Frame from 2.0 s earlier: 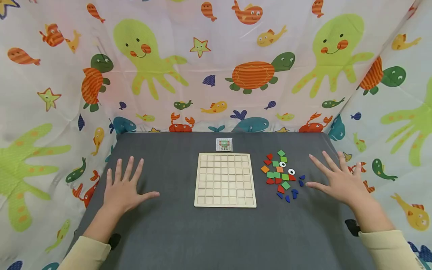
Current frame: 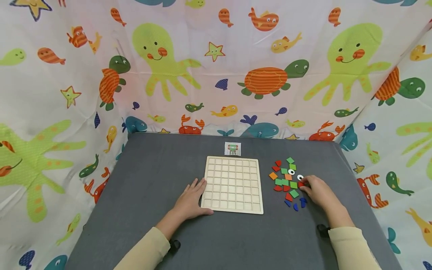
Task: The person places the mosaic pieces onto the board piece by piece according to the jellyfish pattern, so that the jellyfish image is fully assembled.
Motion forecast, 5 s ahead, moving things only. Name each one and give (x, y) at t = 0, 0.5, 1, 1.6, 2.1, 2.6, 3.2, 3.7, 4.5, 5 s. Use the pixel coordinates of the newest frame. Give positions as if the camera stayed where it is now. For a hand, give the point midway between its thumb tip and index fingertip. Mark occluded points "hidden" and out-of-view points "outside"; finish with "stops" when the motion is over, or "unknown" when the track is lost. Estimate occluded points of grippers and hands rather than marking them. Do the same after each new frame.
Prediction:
red quarter-circle tile: (301, 184) (296, 177) (283, 172) (268, 170) (259, 166) (249, 167) (246, 168) stops
right hand: (300, 185) (296, 178) (283, 174) (268, 170) (257, 168) (248, 168) (245, 170) (261, 169) (292, 180) (294, 193)

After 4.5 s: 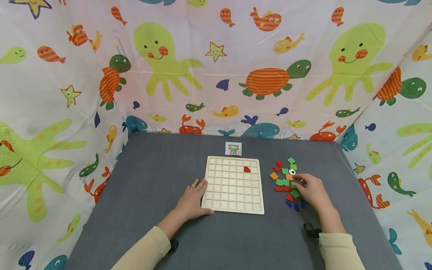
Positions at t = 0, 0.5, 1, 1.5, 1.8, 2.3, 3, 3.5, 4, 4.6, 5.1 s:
green square tile: (295, 194) (295, 194) (296, 195) (296, 194) (297, 189) (286, 176) (271, 170) (260, 168) (251, 167) (242, 167) (240, 169)
right hand: (293, 180) (295, 194) (297, 195) (296, 194) (297, 190) (287, 177) (271, 171) (260, 168) (251, 167) (243, 168) (240, 169)

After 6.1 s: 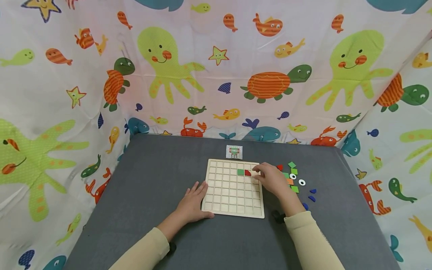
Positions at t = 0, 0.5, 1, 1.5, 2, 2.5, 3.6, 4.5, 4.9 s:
lime green square tile: (295, 189) (295, 189) (295, 189) (295, 189) (297, 190) (294, 182) (263, 171) (245, 168) (237, 169)
right hand: (254, 173) (272, 180) (291, 183) (295, 189) (297, 191) (293, 183) (263, 171) (246, 168) (238, 170)

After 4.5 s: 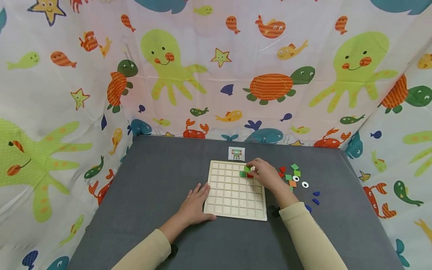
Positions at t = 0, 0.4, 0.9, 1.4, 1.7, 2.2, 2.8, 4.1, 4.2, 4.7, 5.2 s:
lime green square tile: (247, 170) (239, 171) (236, 172) stops
right hand: (248, 170) (241, 172) (237, 173) (236, 174) (237, 174) (236, 173) (245, 170) (293, 187) (293, 188) (290, 188) (289, 187)

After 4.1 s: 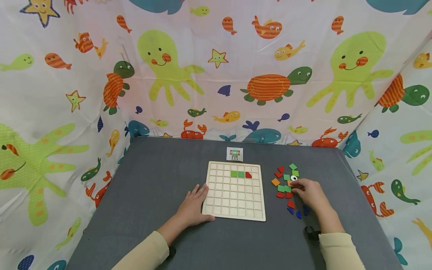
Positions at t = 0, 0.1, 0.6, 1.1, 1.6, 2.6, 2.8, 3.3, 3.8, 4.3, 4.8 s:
green square tile: (288, 189) (288, 189) (288, 189) (286, 188) (287, 188) (276, 176) (269, 174) (256, 170) (245, 167) (234, 169) (228, 173)
right hand: (291, 187) (291, 188) (288, 188) (288, 187) (288, 188) (277, 176) (270, 174) (256, 171) (246, 168) (235, 170) (229, 173)

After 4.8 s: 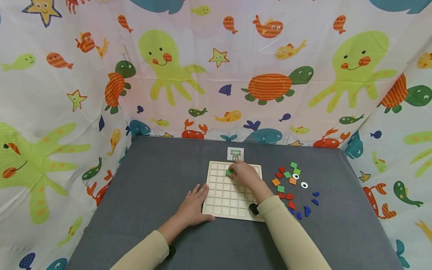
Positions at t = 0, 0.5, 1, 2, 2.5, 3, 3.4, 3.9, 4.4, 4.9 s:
red quarter-circle tile: (279, 175) (279, 175) (279, 175) (279, 175) (279, 175) (279, 175) (279, 175) (279, 174) (266, 169) (250, 167)
right hand: (230, 173) (228, 173) (232, 171) (263, 170) (278, 174) (279, 176) (280, 176) (279, 174) (266, 169) (251, 168)

